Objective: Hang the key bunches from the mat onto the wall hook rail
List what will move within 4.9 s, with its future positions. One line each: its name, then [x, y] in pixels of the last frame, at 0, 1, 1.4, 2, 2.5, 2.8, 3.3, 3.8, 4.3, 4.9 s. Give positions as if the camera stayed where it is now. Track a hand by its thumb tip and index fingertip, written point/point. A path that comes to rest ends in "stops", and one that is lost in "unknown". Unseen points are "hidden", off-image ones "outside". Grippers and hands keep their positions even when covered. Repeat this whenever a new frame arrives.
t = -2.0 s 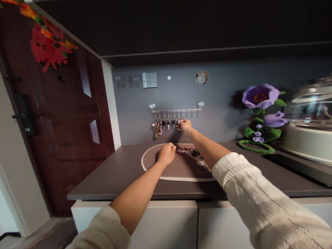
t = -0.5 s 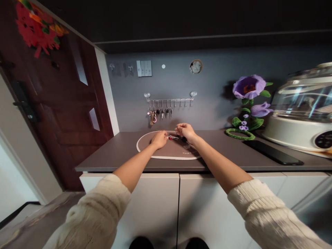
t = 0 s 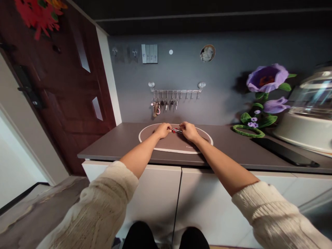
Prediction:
key bunch with red tag: [174, 130] [173, 126] [174, 125] [175, 126] [176, 124] [179, 120] [181, 104] [180, 103] [179, 105] [180, 107]
left hand: [171, 131]/[172, 130] [171, 121]/[171, 122] [171, 119]/[171, 120] [175, 119]/[173, 120] [176, 120]/[175, 120] [173, 122]/[174, 123] [173, 125]/[174, 126] stops
right hand: [182, 128]/[179, 127] [179, 126]/[176, 125] [178, 123]/[176, 123] [176, 123]/[175, 123] [181, 118]/[180, 120] [182, 114]/[182, 116] [185, 98]/[185, 98] [184, 97]/[183, 97] [183, 99]/[182, 101] [184, 103]/[184, 103]

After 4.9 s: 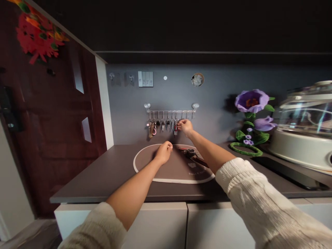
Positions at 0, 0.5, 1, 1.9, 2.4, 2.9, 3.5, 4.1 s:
black key bunch with dark brown strap: [194, 157] [194, 157] [194, 157] [191, 154] [188, 150] [184, 151] [183, 148] [179, 150]
left hand: [171, 147]/[172, 148] [172, 149]/[173, 150] [173, 149]/[174, 150] [174, 149]/[175, 150] [175, 147]/[176, 148] [180, 144]/[179, 145] [175, 141]/[176, 144] [174, 140]/[175, 142]
right hand: [180, 122]/[179, 122] [183, 129]/[183, 129] [185, 149]/[187, 149] [187, 149]/[186, 149] [186, 140]/[188, 140] [182, 141]/[183, 140] [182, 142]/[183, 141] [180, 143]/[179, 140]

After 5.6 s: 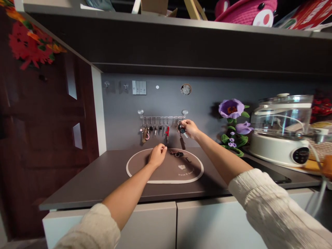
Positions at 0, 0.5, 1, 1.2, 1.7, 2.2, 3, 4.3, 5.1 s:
black key bunch with dark brown strap: [182, 133] [177, 132] [175, 132] [174, 132] [174, 133] stops
left hand: [166, 147]/[166, 149] [166, 147]/[166, 149] [165, 147]/[166, 149] [165, 147]/[166, 149] [165, 147]/[166, 149] [166, 149]/[166, 149] [167, 153]/[168, 152] stops
right hand: [181, 122]/[182, 123] [177, 121]/[177, 122] [176, 122]/[175, 124] [176, 122]/[175, 124] [176, 124]/[175, 126] [177, 126]/[177, 128] [179, 154]/[179, 153] [176, 146]/[178, 146] [182, 137]/[180, 138]

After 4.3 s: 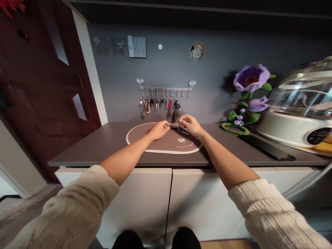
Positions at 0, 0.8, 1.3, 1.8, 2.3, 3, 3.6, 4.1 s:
black and silver keys on ring: [179, 126] [184, 124] [185, 118] [185, 104] [183, 105] [183, 106] stops
right hand: [178, 120]/[181, 120] [187, 111]/[184, 112] [188, 108]/[188, 109] [187, 94]/[188, 97] [186, 95]/[185, 95] [187, 100]/[186, 99] [174, 127]/[174, 126] [172, 127]/[171, 128]

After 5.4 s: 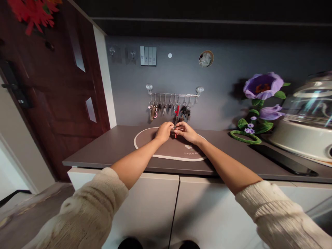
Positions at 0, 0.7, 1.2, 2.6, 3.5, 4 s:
small key with orange-red tag: [175, 132] [177, 130] [186, 123] [196, 114] [197, 108] [197, 108]
left hand: [172, 126]/[174, 128] [173, 125]/[175, 127] [175, 129]/[176, 131] [174, 130]/[174, 132] [167, 145]/[157, 118] [167, 144]/[155, 120]
right hand: [175, 131]/[177, 127] [177, 126]/[177, 126] [187, 119]/[187, 121] [200, 111]/[199, 112] [185, 140]/[195, 121] [185, 140]/[192, 122]

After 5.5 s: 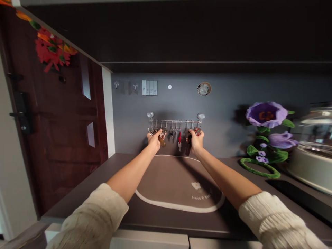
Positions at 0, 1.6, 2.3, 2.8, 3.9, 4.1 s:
key bunch with red tag: [179, 139] [178, 134] [178, 138] [183, 170] hidden hidden
black key bunch with dark brown strap: [189, 138] hidden [183, 178] stops
black and silver keys on ring: [194, 132] hidden [193, 170] [193, 170] hidden hidden
right hand: [190, 130]/[196, 130] [171, 133]/[174, 133] [174, 134]/[176, 135] [182, 156]/[181, 154] [197, 158]/[197, 181] [188, 157]/[188, 178]

